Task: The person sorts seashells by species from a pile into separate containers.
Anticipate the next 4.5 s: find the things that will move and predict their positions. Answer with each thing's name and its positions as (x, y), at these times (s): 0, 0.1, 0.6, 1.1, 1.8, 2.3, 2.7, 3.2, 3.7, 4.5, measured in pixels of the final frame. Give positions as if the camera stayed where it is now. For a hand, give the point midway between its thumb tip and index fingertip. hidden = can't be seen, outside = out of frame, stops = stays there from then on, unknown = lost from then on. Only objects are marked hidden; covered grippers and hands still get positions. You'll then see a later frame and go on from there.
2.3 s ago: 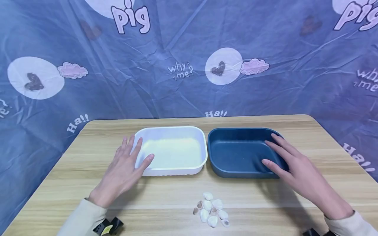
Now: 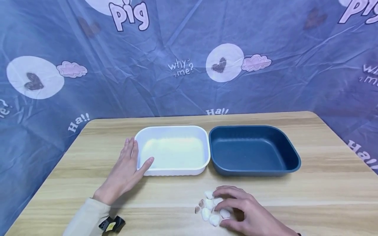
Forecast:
white ribbed seashell: (214, 220) (214, 220) (214, 220) (215, 220) (208, 220) (188, 183) (176, 164) (167, 156) (156, 157) (157, 159)
right hand: (220, 221) (220, 223) (216, 227) (218, 225) (211, 226) (192, 188) (179, 167) (169, 159) (158, 160) (184, 165)

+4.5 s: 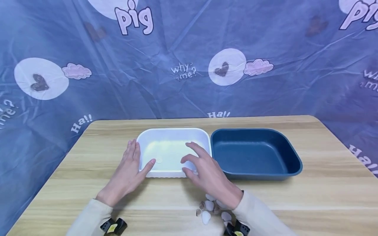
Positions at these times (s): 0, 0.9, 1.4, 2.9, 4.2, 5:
white ribbed seashell: (206, 217) (206, 217) (206, 217) (207, 222) (197, 203) (183, 170)
right hand: (186, 168) (209, 222) (211, 225) (209, 226) (200, 206) (187, 172)

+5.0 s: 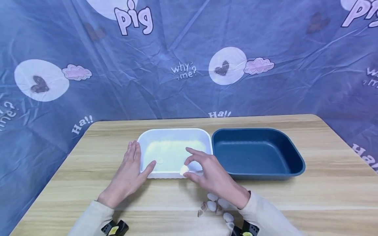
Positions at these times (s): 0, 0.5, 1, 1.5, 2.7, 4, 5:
white ribbed seashell: (184, 170) (175, 161) stops
white ribbed seashell: (228, 217) (228, 217) (228, 217) (228, 217) (228, 217) (230, 219) (194, 175)
right hand: (188, 172) (178, 163) (177, 163) (184, 153) (222, 203) (231, 225) (197, 180)

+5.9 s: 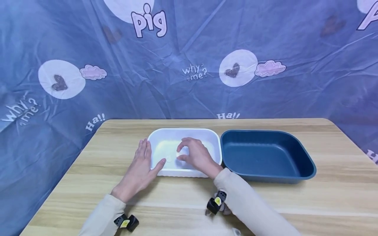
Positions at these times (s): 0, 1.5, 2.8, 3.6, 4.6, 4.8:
white ribbed seashell: (220, 204) (220, 204) (218, 207) (218, 209) (179, 168) (179, 152)
right hand: (180, 157) (196, 168) (220, 211) (218, 215) (181, 171) (181, 155)

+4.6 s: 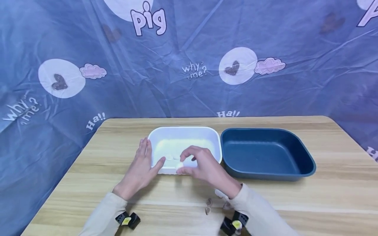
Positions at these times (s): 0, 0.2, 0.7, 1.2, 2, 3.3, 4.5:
white ribbed seashell: (180, 166) (180, 150) (175, 145) (179, 148) stops
right hand: (182, 168) (181, 153) (177, 149) (180, 152) (180, 150) (229, 200) (223, 200)

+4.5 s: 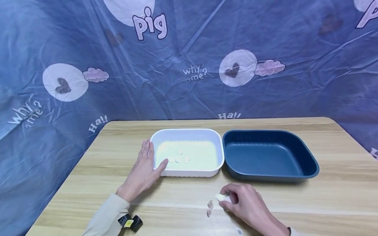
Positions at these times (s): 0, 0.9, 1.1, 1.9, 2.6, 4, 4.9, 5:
white ribbed seashell: (221, 197) (219, 197) (218, 195) (207, 173) (200, 158) (194, 156) stops
right hand: (224, 201) (223, 202) (223, 200) (212, 177) (203, 162) (199, 157) (222, 166) (226, 169)

